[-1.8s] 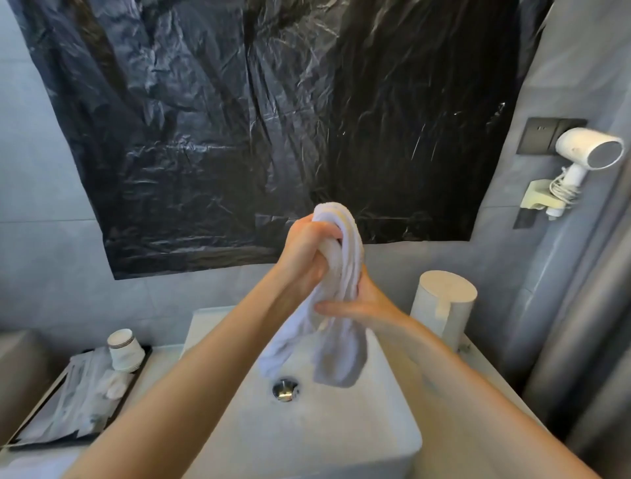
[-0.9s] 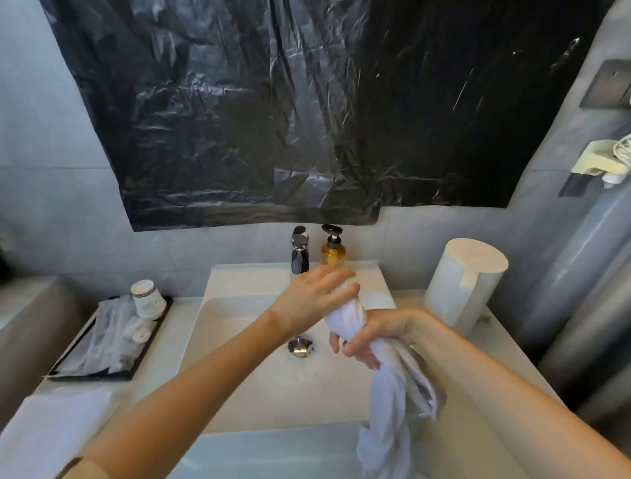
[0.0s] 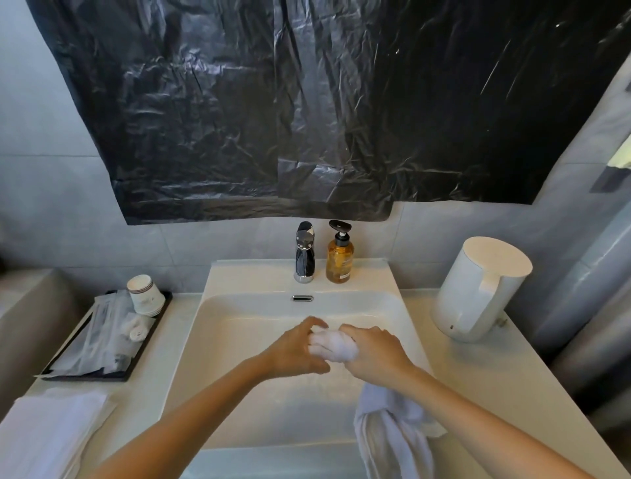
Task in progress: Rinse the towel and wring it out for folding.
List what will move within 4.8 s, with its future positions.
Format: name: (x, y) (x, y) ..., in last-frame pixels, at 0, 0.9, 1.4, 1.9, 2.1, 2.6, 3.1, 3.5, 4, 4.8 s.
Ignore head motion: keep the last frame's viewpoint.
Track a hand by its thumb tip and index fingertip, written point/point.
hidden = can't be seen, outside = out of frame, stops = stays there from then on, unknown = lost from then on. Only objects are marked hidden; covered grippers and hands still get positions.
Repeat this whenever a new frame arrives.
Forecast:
white hand towel: (383, 403) (372, 394) (376, 411) (370, 394) (370, 380) (326, 312) (196, 330) outside outside outside
left hand: (330, 366)/(329, 326) (315, 333)/(319, 317) (332, 366)/(331, 346) (331, 338)/(332, 311) (326, 312)/(313, 279) (328, 326)/(325, 287) (147, 289)/(170, 269) outside outside outside
right hand: (347, 356)/(343, 341) (336, 349)/(339, 333) (350, 352)/(337, 322) (345, 361)/(360, 344) (342, 333)/(356, 331) (323, 274)/(339, 259) (208, 261)/(218, 254) (64, 210)/(70, 232) outside outside

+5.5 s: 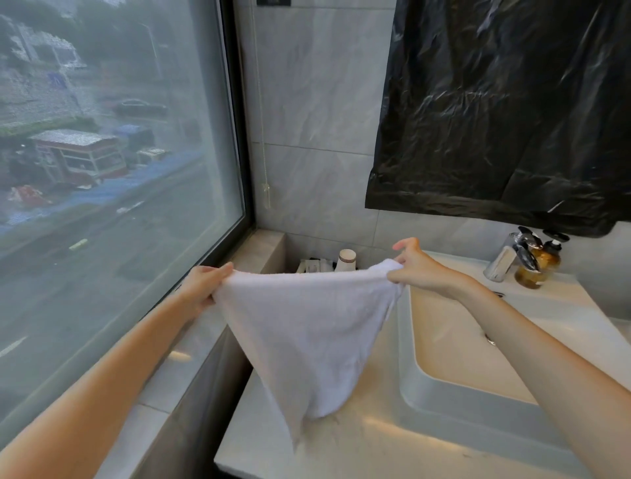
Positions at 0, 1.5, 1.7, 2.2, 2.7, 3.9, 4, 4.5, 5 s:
white hand towel: (308, 336) (295, 315) (296, 319) (294, 304) (293, 256) (309, 284) (317, 294) (315, 318) (329, 312)
left hand: (234, 262)/(235, 278) (212, 228)/(207, 238) (215, 236)/(210, 249) (199, 229)/(205, 241) (188, 176)/(193, 187) (209, 215)/(190, 212) (228, 219)/(221, 214) (313, 240)/(311, 240) (301, 287)/(296, 247)
right hand: (386, 278)/(393, 252) (376, 282)/(371, 265) (386, 291)/(377, 282) (400, 254)/(391, 263) (393, 219)/(384, 197) (398, 221)/(401, 227) (388, 218)/(390, 223) (306, 240)/(304, 252) (343, 241)/(332, 237)

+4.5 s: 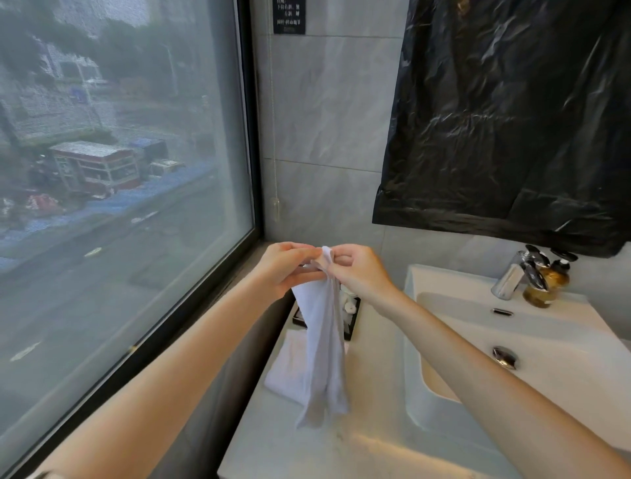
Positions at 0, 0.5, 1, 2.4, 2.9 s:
white hand towel: (322, 331) (336, 325) (321, 306) (300, 363) (308, 359)
left hand: (321, 254)/(320, 254) (309, 300)/(305, 260) (296, 229)/(289, 235) (273, 338)/(272, 338) (284, 314)/(285, 308)
right hand: (316, 254)/(313, 265) (351, 255)/(340, 251) (380, 230)/(375, 228) (339, 356)/(334, 353) (346, 334)/(348, 334)

